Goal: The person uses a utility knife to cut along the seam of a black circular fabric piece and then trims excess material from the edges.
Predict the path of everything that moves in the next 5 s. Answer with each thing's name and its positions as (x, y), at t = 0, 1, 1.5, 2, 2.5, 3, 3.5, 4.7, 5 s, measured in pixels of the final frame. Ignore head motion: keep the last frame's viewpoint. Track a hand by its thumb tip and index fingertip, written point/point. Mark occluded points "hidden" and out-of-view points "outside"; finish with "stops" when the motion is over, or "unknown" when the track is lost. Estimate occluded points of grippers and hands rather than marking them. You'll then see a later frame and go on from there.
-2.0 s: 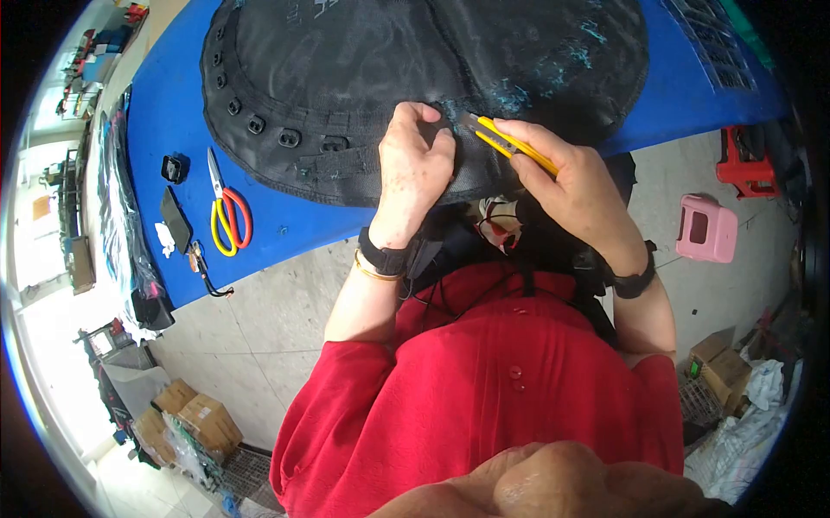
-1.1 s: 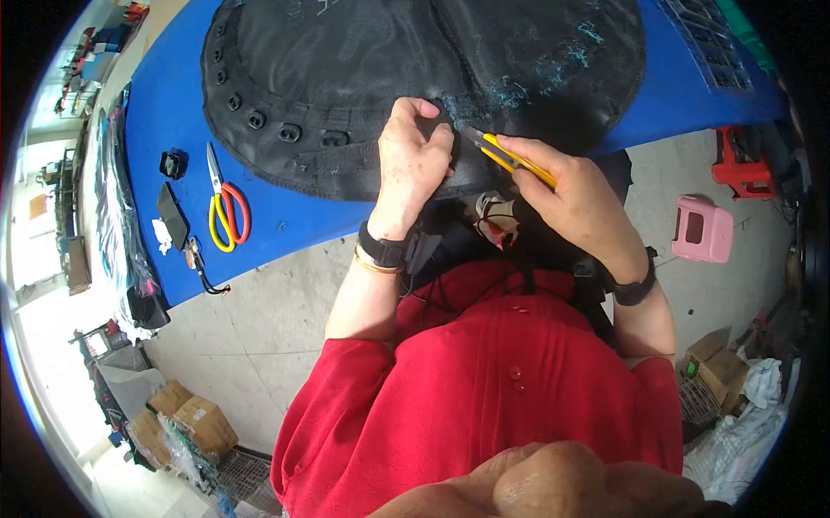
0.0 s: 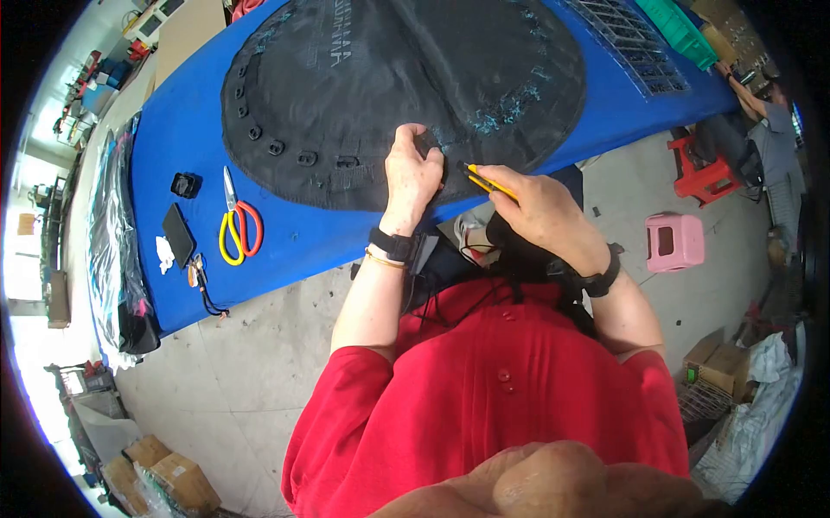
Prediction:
yellow utility knife: (489, 181) (492, 157) (462, 130) (460, 131) (476, 145) (487, 155) (484, 146) (483, 162) (485, 147)
black circular fabric piece: (402, 88) (414, 98) stops
left hand: (431, 149)/(421, 131) (431, 134)/(420, 139) stops
right hand: (496, 192)/(484, 170) (502, 170)/(488, 144) (473, 141)/(461, 117) (470, 143)/(456, 120) (488, 156)/(473, 135) (494, 164)/(483, 145) (492, 157)/(480, 133) (490, 173)/(477, 151) (492, 158)/(479, 135)

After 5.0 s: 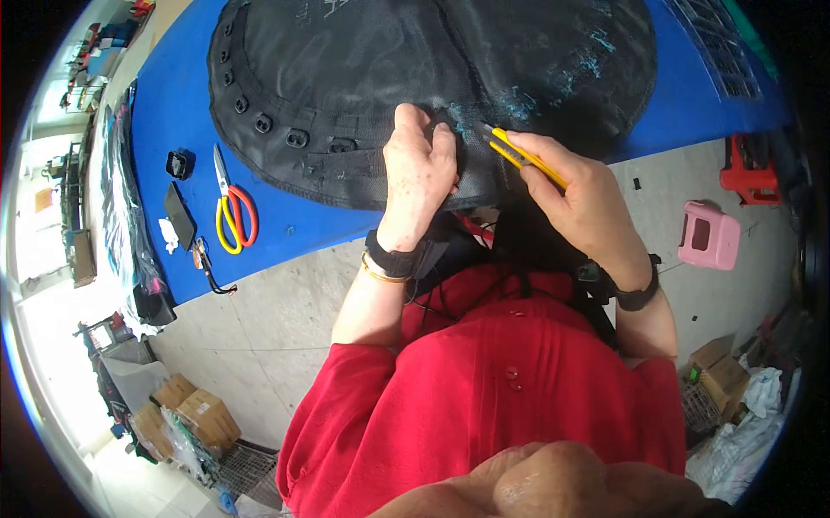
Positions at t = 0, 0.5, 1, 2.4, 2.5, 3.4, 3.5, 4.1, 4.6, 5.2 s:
yellow utility knife: (520, 153) (490, 131) (503, 144) (483, 130) (483, 130) (522, 176) (521, 177) (527, 170) (498, 148) (500, 174)
left hand: (446, 123)/(430, 124) (445, 124)/(429, 126) (444, 125)/(427, 126) (441, 119)/(428, 126) (441, 119)/(429, 126) (446, 125)/(423, 120) (461, 134)/(422, 117) (438, 132)/(419, 122) stops
right hand: (527, 168)/(514, 134) (498, 146)/(488, 112) (509, 160)/(494, 133) (494, 145)/(479, 112) (492, 145)/(477, 112) (533, 191)/(519, 162) (533, 191)/(520, 161) (532, 183)/(521, 148) (504, 165)/(495, 131) (509, 190)/(496, 161)

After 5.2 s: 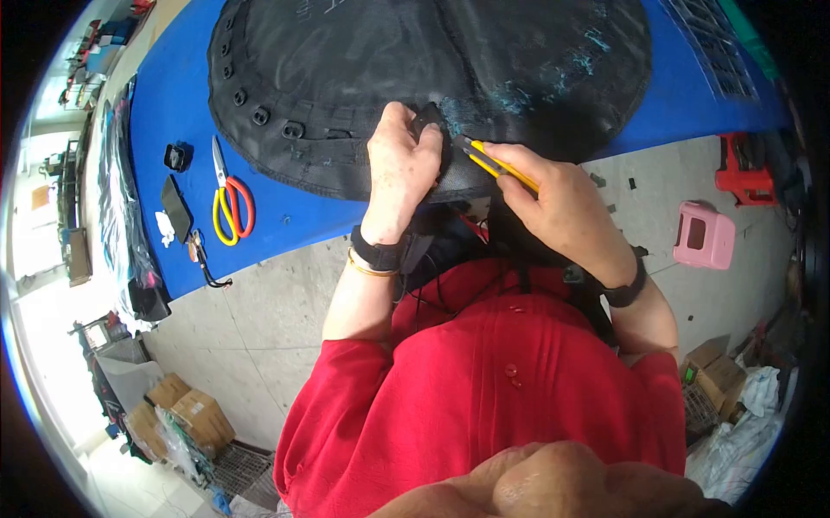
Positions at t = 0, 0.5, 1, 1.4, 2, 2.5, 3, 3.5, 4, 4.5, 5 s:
yellow utility knife: (495, 162) (505, 154) (483, 134) (481, 139) (495, 155) (481, 139) (478, 144) (484, 155) (491, 164) (480, 142) (479, 148)
left hand: (431, 123)/(417, 120) (430, 120)/(413, 117) (424, 123)/(408, 126) (423, 123)/(407, 126) (419, 125)/(403, 127) (419, 125)/(403, 127) (419, 125)/(403, 129) stops
right hand: (504, 178)/(491, 148) (509, 169)/(499, 136) (490, 150)/(480, 116) (491, 154)/(478, 125) (500, 169)/(487, 137) (488, 154)/(476, 124) (484, 158)/(472, 130) (489, 168)/(474, 139) (498, 178)/(483, 148) (491, 160)/(477, 128) (485, 162)/(472, 133)

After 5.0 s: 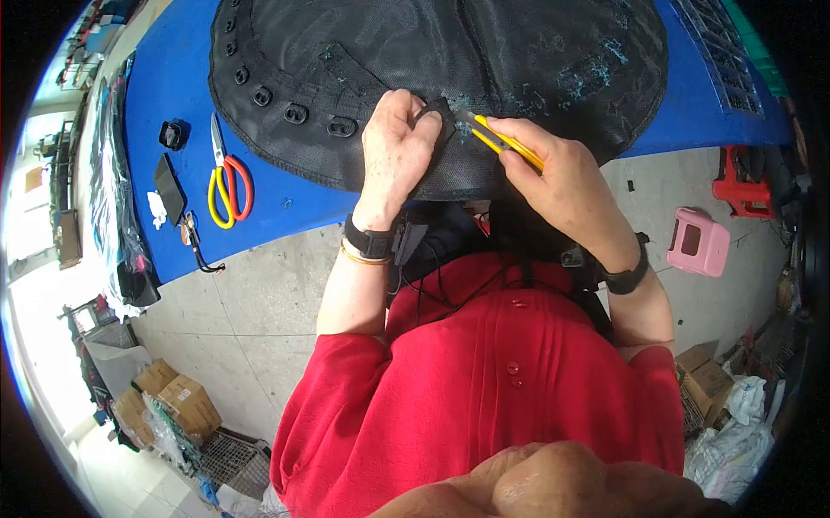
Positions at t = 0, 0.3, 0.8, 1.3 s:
yellow utility knife: (501, 139) (509, 154) (564, 113) (595, 81)
black circular fabric piece: (437, 58) (438, 58) (447, 52) (447, 40)
left hand: (432, 116)/(416, 119) (429, 113)/(415, 119) (430, 108)/(418, 115) (446, 102)/(421, 99)
right hand: (506, 153)/(494, 123) (517, 168)/(504, 140) (567, 129)/(561, 95) (600, 85)/(591, 64)

